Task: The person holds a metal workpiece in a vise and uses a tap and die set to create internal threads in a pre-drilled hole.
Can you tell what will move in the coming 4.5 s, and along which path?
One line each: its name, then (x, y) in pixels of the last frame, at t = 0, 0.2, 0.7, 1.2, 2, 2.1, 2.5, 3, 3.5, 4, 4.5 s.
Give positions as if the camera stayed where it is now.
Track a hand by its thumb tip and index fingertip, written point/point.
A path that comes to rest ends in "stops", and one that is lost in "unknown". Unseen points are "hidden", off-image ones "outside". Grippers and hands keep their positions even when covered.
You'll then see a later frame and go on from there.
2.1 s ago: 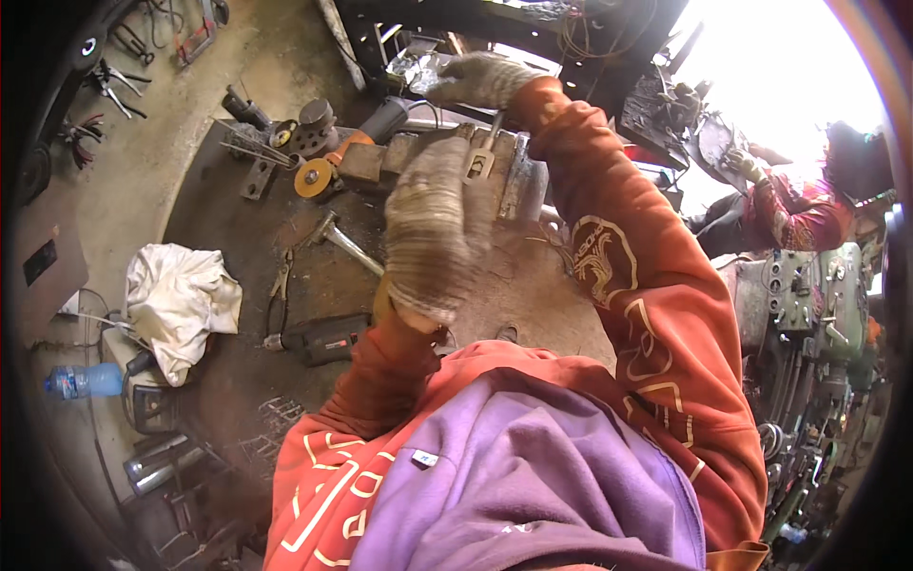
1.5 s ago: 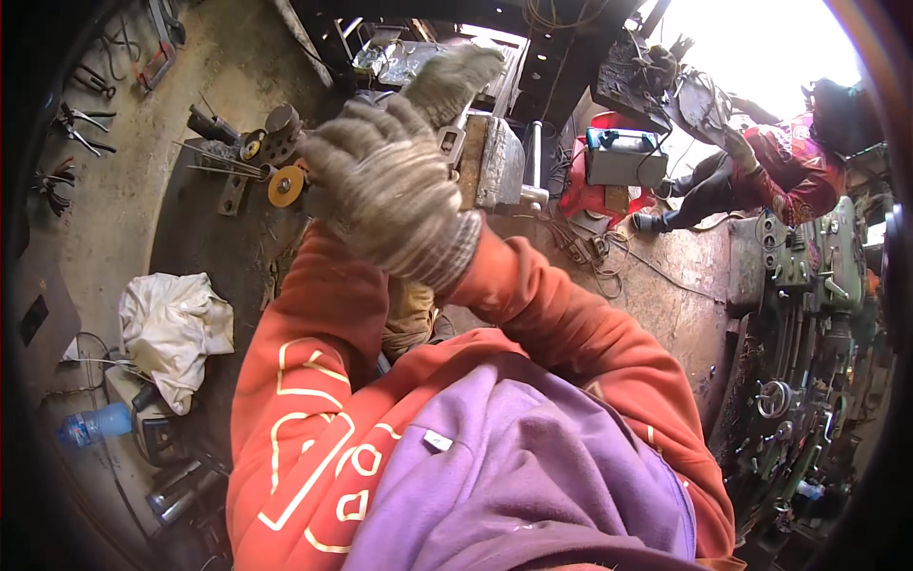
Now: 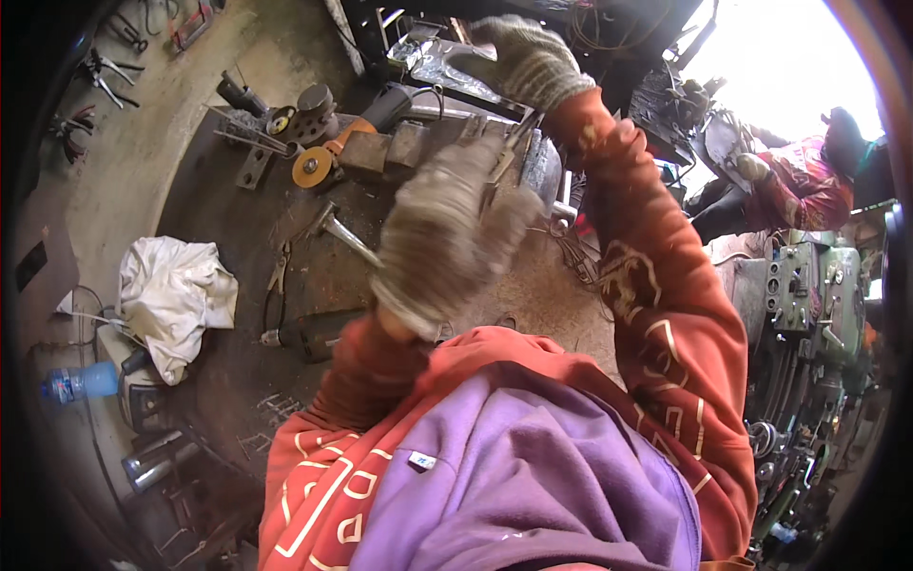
silver tap wrench with tap: (506, 154) (490, 161) (500, 145) (493, 161) (474, 154) (472, 154) (488, 154) (501, 151) (513, 160) (496, 158) (484, 156)
left hand: (518, 187)/(495, 143) (445, 134)/(432, 117) (520, 81)/(519, 76) (458, 79)/(462, 74) (577, 169)/(578, 150) (586, 197)/(589, 172) (602, 225)/(610, 203) (565, 242)/(573, 217) (450, 74)/(458, 69) (366, 102)/(397, 100) (538, 74)/(521, 88)
right hand: (450, 62)/(474, 35) (470, 130)/(472, 111) (362, 166)/(369, 93) (497, 158)/(497, 119) (493, 231)/(530, 158) (494, 221)/(523, 157) (561, 125)/(551, 103) (456, 111)/(433, 105) (540, 188)/(533, 137) (527, 100)/(543, 44) (481, 234)/(559, 142)

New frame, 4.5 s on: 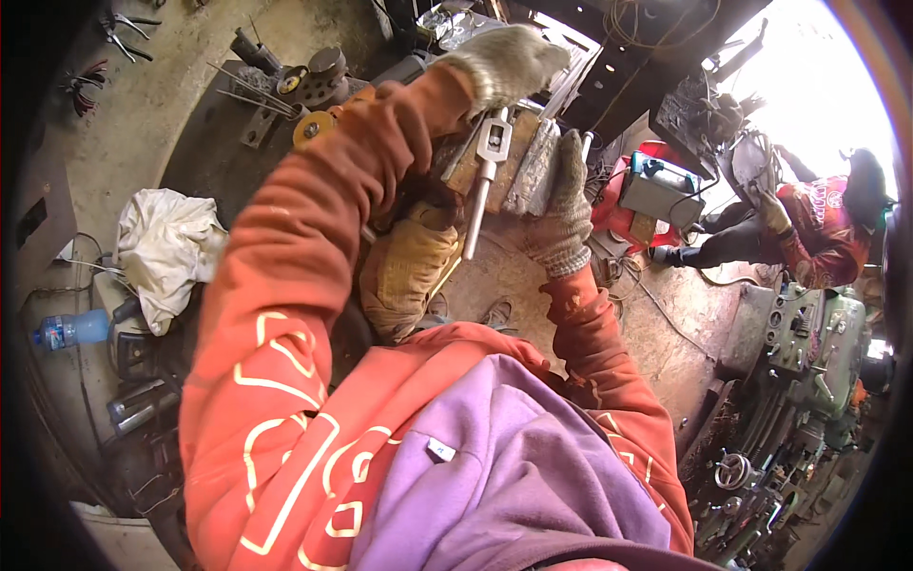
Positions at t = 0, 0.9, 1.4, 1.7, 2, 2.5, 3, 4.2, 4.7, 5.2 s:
silver tap wrench with tap: (495, 138) (474, 146) (481, 145) (484, 145) (491, 150) (480, 150) (480, 146) (500, 151) (462, 137) hidden
left hand: (564, 61)/(545, 74) (590, 207)/(590, 154) (576, 71)/(568, 53) (424, 42)/(459, 44) (437, 108)/(450, 106) (606, 145)/(609, 141) (623, 242)/(610, 221) (550, 297)/(547, 292) (571, 69)/(568, 75) (595, 200)/(604, 186)
right hand: (480, 220)/(575, 136) (577, 178)/(568, 144) (372, 246)/(374, 137) (452, 223)/(547, 109) (579, 147)/(534, 136) (484, 205)/(551, 134) (509, 213)/(546, 160) (478, 106)/(497, 106) (494, 237)/(573, 159) (470, 211)/(507, 150)

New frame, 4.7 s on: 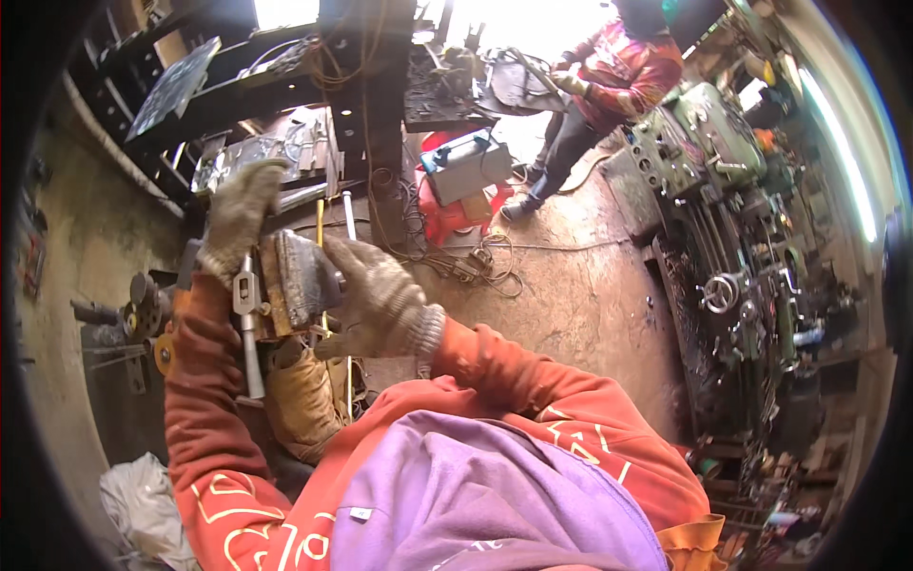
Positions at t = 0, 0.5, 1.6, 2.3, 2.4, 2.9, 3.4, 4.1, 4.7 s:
silver tap wrench with tap: (245, 293) hidden (249, 290) (253, 301) (252, 301) (252, 302) (270, 281) (249, 300) (258, 289)
left hand: (275, 172)/(282, 174) (366, 254)/(369, 234) (277, 338)/(269, 299) (337, 208)/(338, 195) (351, 222)/(346, 209) (353, 353)/(359, 315) (222, 218)/(229, 199) (272, 397)/(264, 385) (355, 346)/(335, 348)
right hand: (319, 347)/(323, 241) (308, 331)/(294, 264) (308, 335)/(318, 230) (308, 324)/(307, 238) (309, 322)/(307, 243) (308, 322)/(323, 224) (314, 336)/(325, 223) (302, 321)/(310, 228) (318, 330)/(319, 229)

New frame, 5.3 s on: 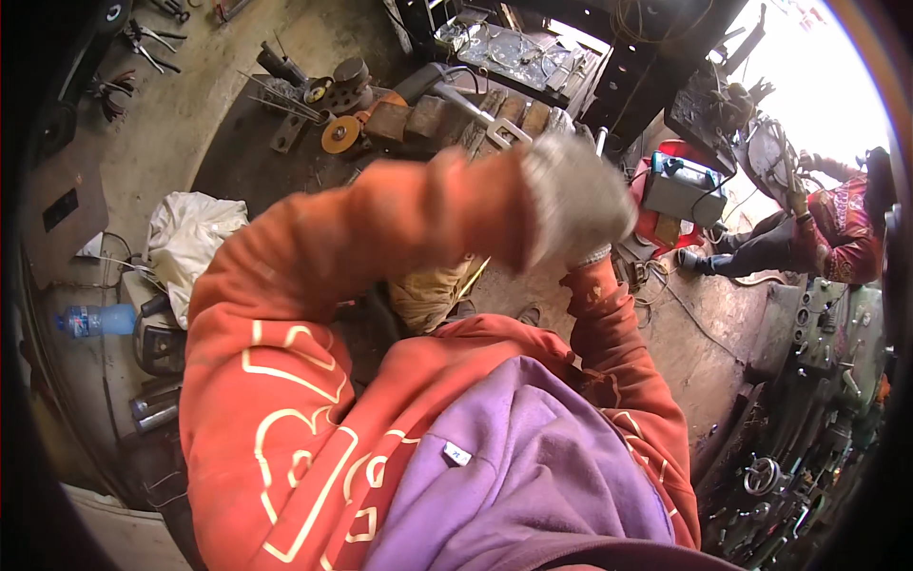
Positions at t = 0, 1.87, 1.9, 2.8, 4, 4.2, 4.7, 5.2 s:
silver tap wrench with tap: (505, 134) (483, 143) (481, 144) (478, 156) (502, 129) (517, 135) (494, 130) (502, 151)
left hand: (567, 228)/(567, 224) (534, 119)/(522, 100) (528, 126)/(510, 102) (554, 139)/(567, 121) (461, 158)/(457, 160) (566, 347)/(575, 315) (495, 144)/(469, 114) (508, 145)/(534, 150)
right hand: (527, 184)/(587, 128) (506, 179)/(560, 125) (506, 178)/(556, 126) (461, 209)/(472, 160) (463, 209)/(475, 159) (478, 190)/(493, 155) (459, 209)/(471, 158) (462, 204)/(474, 157)

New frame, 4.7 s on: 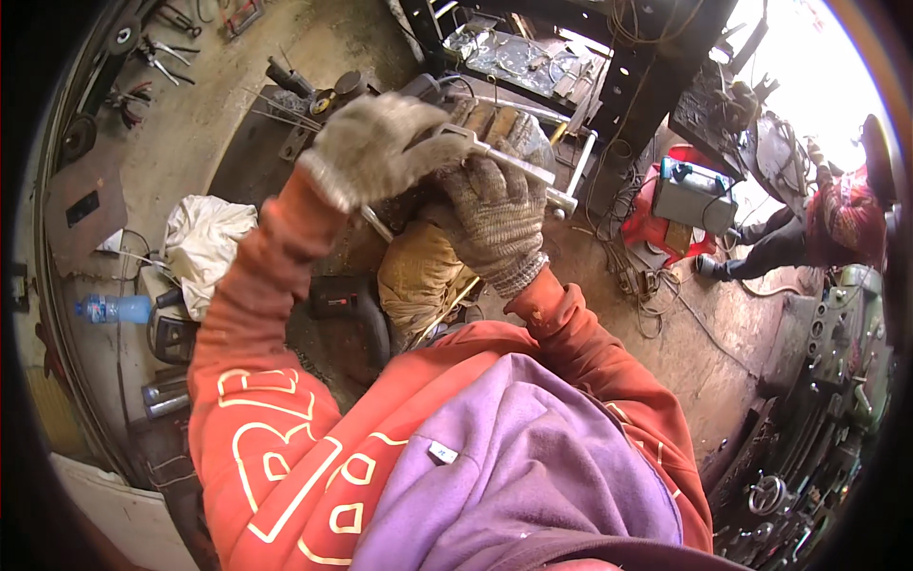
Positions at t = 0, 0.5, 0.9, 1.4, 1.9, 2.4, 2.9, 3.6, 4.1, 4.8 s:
silver tap wrench with tap: (459, 138) (467, 159) (458, 146) (463, 137) (467, 139) (476, 136) (465, 139) (470, 140) (466, 140) (457, 140)
left hand: (458, 152)/(438, 125) (473, 152)/(498, 156) (402, 275)/(417, 251) (475, 143)/(498, 112) (472, 211)/(516, 194) (529, 132)/(541, 114) (395, 173)/(409, 163) (472, 83)/(482, 76) (472, 196)/(524, 167) (448, 97)/(498, 77)
right hand: (439, 215)/(446, 166) (442, 210)/(451, 165) (457, 205)/(453, 168) (442, 214)/(451, 176) (448, 206)/(460, 160) (451, 202)/(454, 174) (446, 208)/(449, 167) (455, 206)/(458, 169) (445, 198)/(465, 150) (439, 208)/(444, 167)

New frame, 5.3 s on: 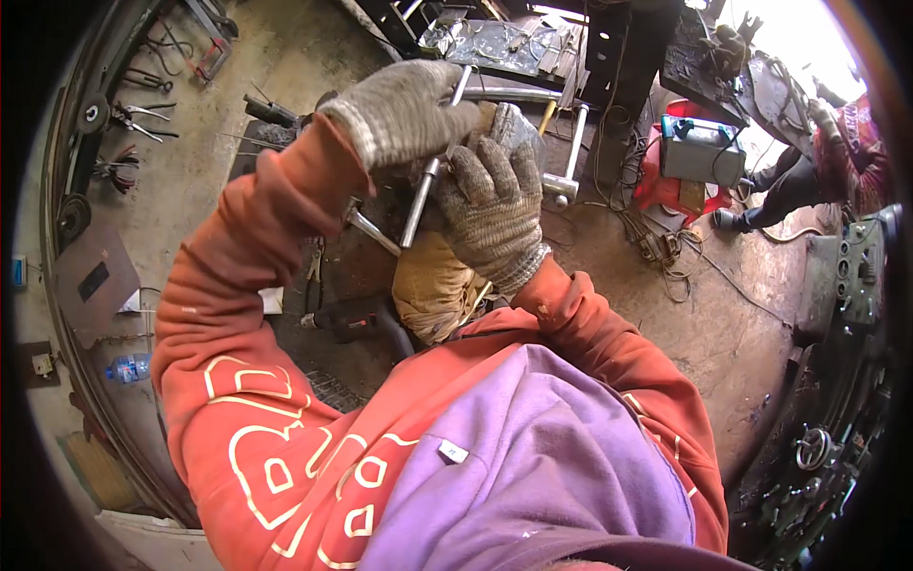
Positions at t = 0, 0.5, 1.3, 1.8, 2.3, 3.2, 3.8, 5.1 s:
silver tap wrench with tap: (441, 136) (450, 147) (425, 159) (448, 141) (451, 123) (442, 137) (438, 135) (401, 266)
left hand: (467, 111)/(469, 82) (449, 142)/(449, 103) (468, 128)/(476, 100) (440, 133)/(468, 91) (464, 157)/(427, 132) (438, 139)/(445, 123) (431, 131)/(457, 108) (520, 212)/(502, 208)
right hand: (442, 214)/(437, 181) (444, 210)/(446, 173) (437, 217)/(435, 174) (439, 211)/(437, 172) (431, 213)/(437, 176) (436, 202)/(440, 165) (427, 203)/(430, 169) (609, 70)/(567, 85)

